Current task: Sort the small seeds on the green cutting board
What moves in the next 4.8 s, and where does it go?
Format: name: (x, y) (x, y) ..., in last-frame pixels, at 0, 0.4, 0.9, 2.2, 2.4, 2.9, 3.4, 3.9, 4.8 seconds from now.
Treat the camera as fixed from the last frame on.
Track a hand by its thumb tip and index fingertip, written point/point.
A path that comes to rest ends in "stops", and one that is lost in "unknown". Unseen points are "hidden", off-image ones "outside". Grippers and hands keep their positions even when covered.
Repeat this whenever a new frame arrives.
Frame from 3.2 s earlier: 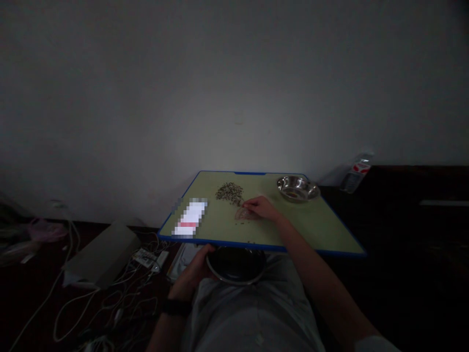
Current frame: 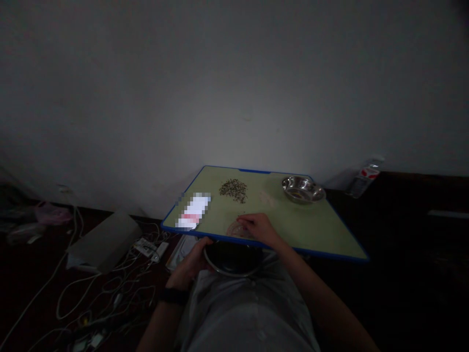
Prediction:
clear plastic protractor: (238, 230) (241, 227) (253, 221) (254, 217) (254, 215) (254, 216) (249, 214) (244, 226) (246, 220)
right hand: (240, 221)/(236, 224) (246, 218)/(241, 219) (256, 216)/(252, 216) (259, 211)/(256, 213) (259, 210)/(257, 212) (257, 209)/(255, 209) (252, 208)/(249, 208) (247, 218)/(243, 220) (247, 220)/(244, 216)

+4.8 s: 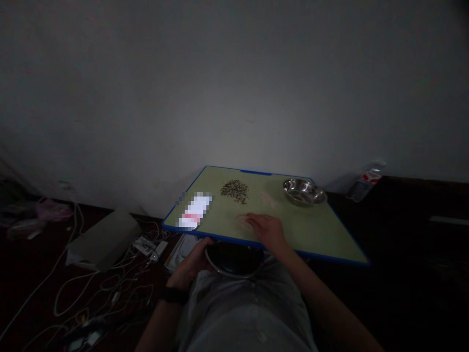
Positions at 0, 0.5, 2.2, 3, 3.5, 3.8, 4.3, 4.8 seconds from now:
clear plastic protractor: (247, 221) (223, 222) hidden (264, 200) (258, 205) (263, 200) (275, 209) (269, 201)
right hand: (248, 221)/(245, 217) (226, 229)/(221, 217) (259, 235)/(250, 225) (270, 202)/(268, 198) (260, 205)/(259, 208) (267, 198)/(267, 201) (280, 205)/(275, 204) (274, 197)/(270, 196)

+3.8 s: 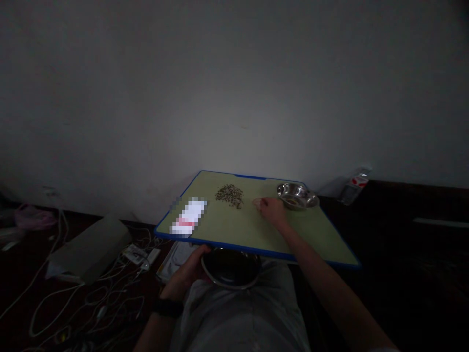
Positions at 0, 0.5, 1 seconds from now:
clear plastic protractor: (258, 204) (269, 214) (264, 206)
right hand: (261, 202)/(261, 205) (275, 209)/(270, 209) (269, 201)/(264, 200)

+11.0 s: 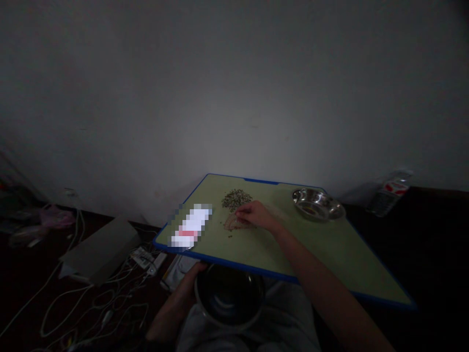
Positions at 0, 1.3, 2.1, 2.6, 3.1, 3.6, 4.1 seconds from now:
clear plastic protractor: (235, 222) (235, 225) (244, 221) (244, 223) (271, 226) (255, 246) (243, 250)
right hand: (238, 215)/(234, 216) (238, 216)/(234, 217) (245, 213)/(242, 215) (243, 216)/(241, 217) (277, 220)/(274, 222) (261, 239)/(257, 241) (250, 241)/(246, 244)

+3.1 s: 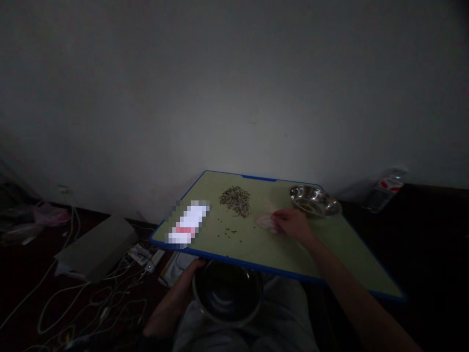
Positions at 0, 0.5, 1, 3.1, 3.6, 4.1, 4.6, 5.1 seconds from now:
clear plastic protractor: (268, 223) (252, 242) (241, 247) (239, 232) (228, 240) (223, 248) (239, 243) (240, 235)
dark round metal bowl: (228, 291) (229, 294) hidden (220, 288) stops
right hand: (274, 216)/(271, 218) (258, 235)/(254, 238) (247, 237)/(244, 240) (244, 224)/(241, 227) (231, 231)/(228, 235) (227, 239)/(224, 242) (243, 236)/(241, 237) (245, 227)/(243, 229)

